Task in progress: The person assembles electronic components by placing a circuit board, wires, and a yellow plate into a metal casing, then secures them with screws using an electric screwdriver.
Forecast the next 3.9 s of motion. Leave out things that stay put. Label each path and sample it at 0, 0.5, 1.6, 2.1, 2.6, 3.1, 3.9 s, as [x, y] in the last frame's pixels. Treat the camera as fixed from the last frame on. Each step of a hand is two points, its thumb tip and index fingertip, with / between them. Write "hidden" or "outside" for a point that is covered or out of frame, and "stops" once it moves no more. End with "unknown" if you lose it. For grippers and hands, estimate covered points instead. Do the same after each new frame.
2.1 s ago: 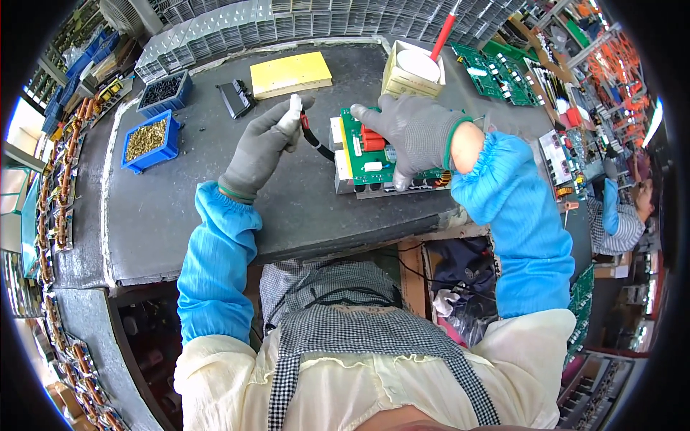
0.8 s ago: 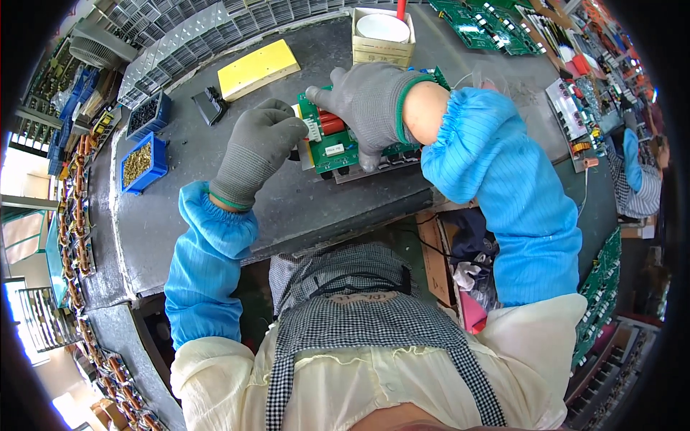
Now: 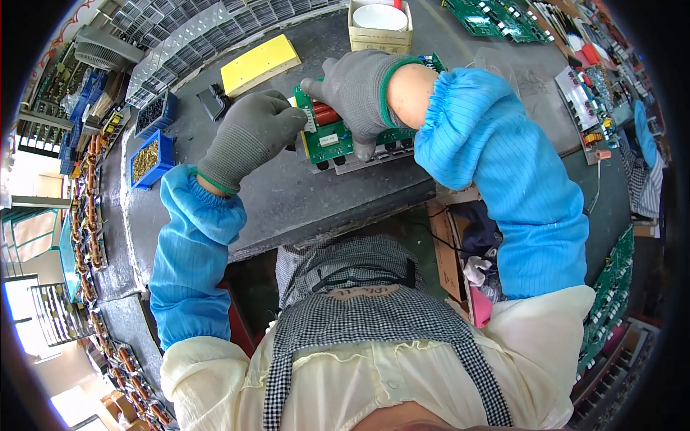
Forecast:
green circuit board assembly on metal base: [347, 129] [350, 135] [348, 123] [347, 121] [361, 117] [362, 116] [368, 111]
red and black cable with white connector: hidden hidden [318, 112] [312, 111] [292, 120] [301, 123] [301, 121]
left hand: [301, 112]/[291, 128] [314, 108]/[303, 116] [300, 134]/[296, 121] [300, 140]/[296, 113] [279, 144]/[278, 126] [296, 143]/[296, 131] [291, 155]/[300, 125]
right hand: [372, 152]/[324, 93] [374, 155]/[316, 93] [364, 156]/[329, 97] [367, 154]/[323, 95] [377, 155]/[328, 85] [377, 151]/[330, 84] [390, 150]/[337, 85]

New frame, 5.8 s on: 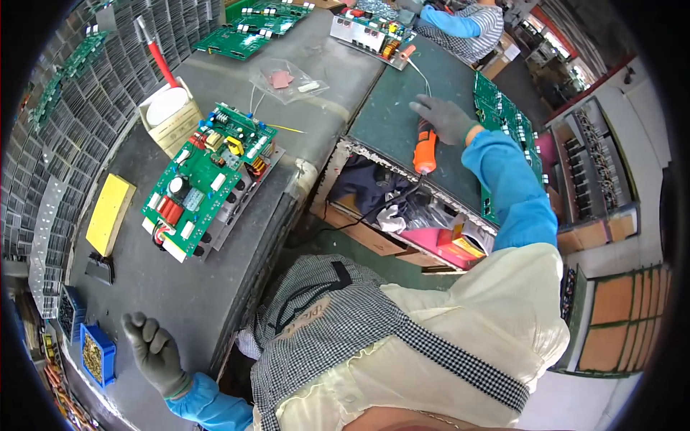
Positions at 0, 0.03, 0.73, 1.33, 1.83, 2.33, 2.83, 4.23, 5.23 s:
orange electric screwdriver: [426, 145] [426, 145] [429, 61] [336, 140] [345, 130] [352, 128] [346, 128] [387, 114] [391, 104]
left hand: [122, 331]/[125, 317] [128, 326]/[132, 312] [233, 279]/[225, 272] [257, 264]/[247, 256] [267, 254]/[259, 249] [275, 243]/[267, 237] [273, 248]/[265, 244] [170, 300]/[175, 290] [95, 284]/[89, 279]
right hand: [436, 126]/[416, 107] [435, 128]/[417, 107] [408, 73]/[403, 59] [350, 139]/[309, 80] [351, 125]/[321, 88] [342, 126]/[331, 99] [331, 132]/[322, 105] [396, 112]/[370, 83] [404, 100]/[377, 77]

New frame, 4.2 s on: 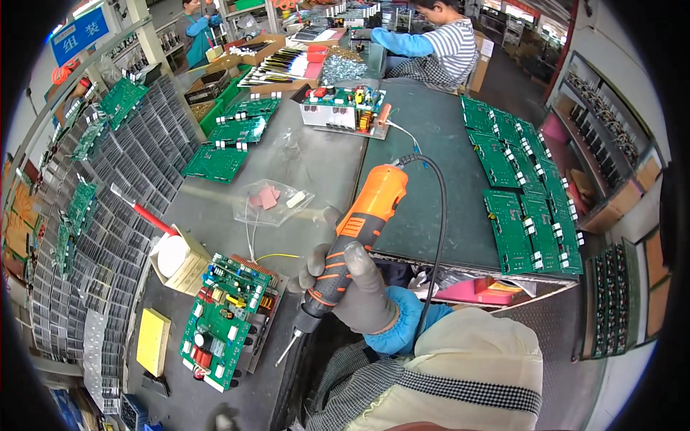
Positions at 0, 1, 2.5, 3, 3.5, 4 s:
orange electric screwdriver: [350, 242] [354, 224] [236, 267] [143, 310] [128, 308] [105, 344]
left hand: [216, 416]/[221, 405] [154, 394]/[147, 390] [180, 371]/[194, 369] [183, 363]/[193, 361] stops
right hand: [350, 251]/[326, 213] [359, 227]/[333, 198] [254, 236]/[188, 218] [128, 321]/[115, 277] [124, 335]/[112, 296] [111, 372]/[105, 352]

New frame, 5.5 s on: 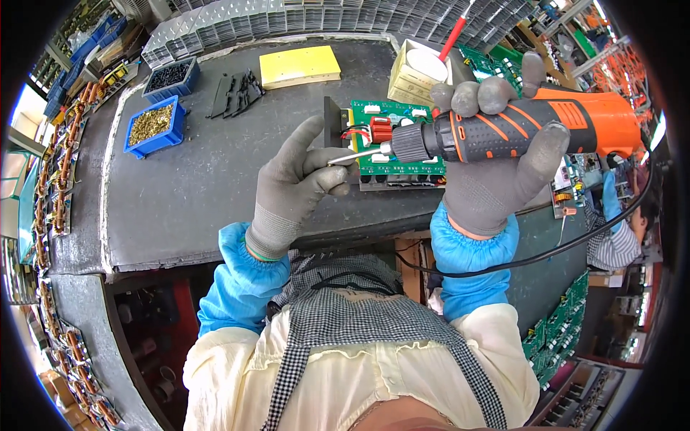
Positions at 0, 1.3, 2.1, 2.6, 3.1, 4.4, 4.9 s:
green circuit board assembly on metal base: [408, 162] [408, 162] [408, 162] [408, 162] [408, 162] [408, 162] [412, 142]
orange electric screwdriver: [523, 129] [528, 123] [499, 101] [374, 30] [397, 40] [522, 257] [537, 264]
black end plate: [332, 121] [332, 121] [336, 142] [333, 142] [333, 137] [325, 140] [325, 140]
left hand: [335, 171]/[315, 121] [331, 181]/[295, 83] [351, 181]/[339, 91] [351, 184]/[350, 98] [352, 182]/[335, 86] [332, 216]/[309, 169] [342, 224]/[329, 185]
right hand: [577, 169]/[524, 61] [564, 128]/[532, 69] [475, 96]/[479, 44] [322, 62]/[332, 41] [405, 35]/[367, 37] [529, 218]/[528, 205] [463, 160]/[460, 148]

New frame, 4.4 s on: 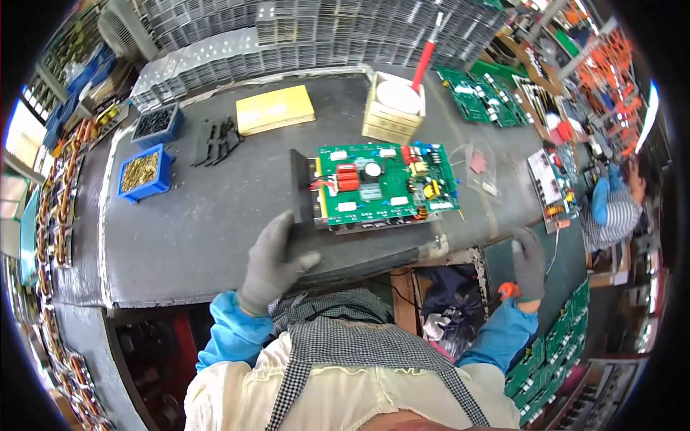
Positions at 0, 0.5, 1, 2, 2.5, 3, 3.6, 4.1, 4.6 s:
green circuit board assembly on metal base: [388, 185] [386, 184] [376, 190] [353, 194] [354, 195] [358, 189] [383, 190] [327, 221] [496, 222]
orange electric screwdriver: [513, 282] [536, 288] stops
black end plate: [301, 187] [301, 187] [283, 167] [276, 167] [274, 166] [273, 165] [296, 170] [235, 202] [450, 173]
left hand: [313, 259]/[288, 215] [322, 267]/[307, 229] [311, 247]/[282, 204] [302, 239]/[273, 204] [304, 241]/[277, 204] [296, 240]/[273, 205] [328, 240]/[307, 190] [263, 250]/[245, 222] [422, 237]/[418, 194]
right hand: [518, 243]/[517, 230] [446, 192]/[443, 178] [427, 203]/[418, 199] [468, 149]/[475, 145] [506, 143]/[523, 133] [503, 211]/[504, 198] [425, 202]/[419, 206] [379, 238]/[386, 226] [503, 244]/[501, 233]

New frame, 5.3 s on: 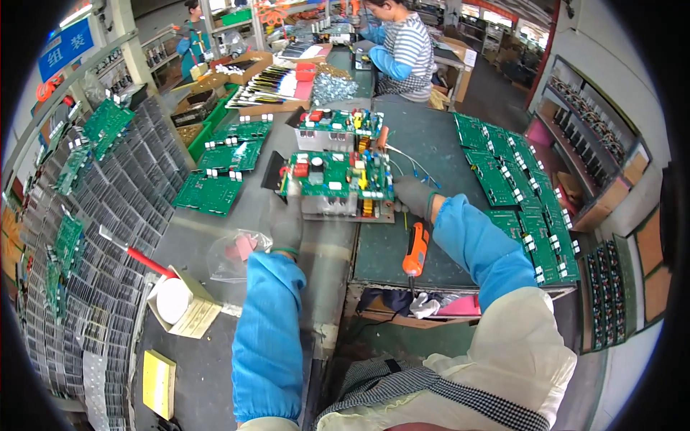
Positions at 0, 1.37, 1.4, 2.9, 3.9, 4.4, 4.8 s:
green circuit board assembly on metal base: [336, 181] [320, 175] [320, 175] [324, 172] [327, 143] [337, 134] [328, 139]
black end plate: [273, 172] [280, 147] [280, 147] [280, 147] [280, 147] [280, 147] hidden
second green circuit board assembly on metal base: [339, 129] [328, 128] [329, 128] [338, 108] stops
left hand: [299, 180]/[295, 184] [346, 290]/[327, 260] [346, 290]/[326, 261] [346, 288]/[333, 256] outside outside [273, 429]/[258, 429]
right hand: [387, 190]/[390, 197] [366, 138]/[365, 143] [366, 137]/[364, 142] [375, 172]/[380, 187] [367, 149]/[369, 155] [364, 143]/[367, 148] [379, 141]/[383, 138]

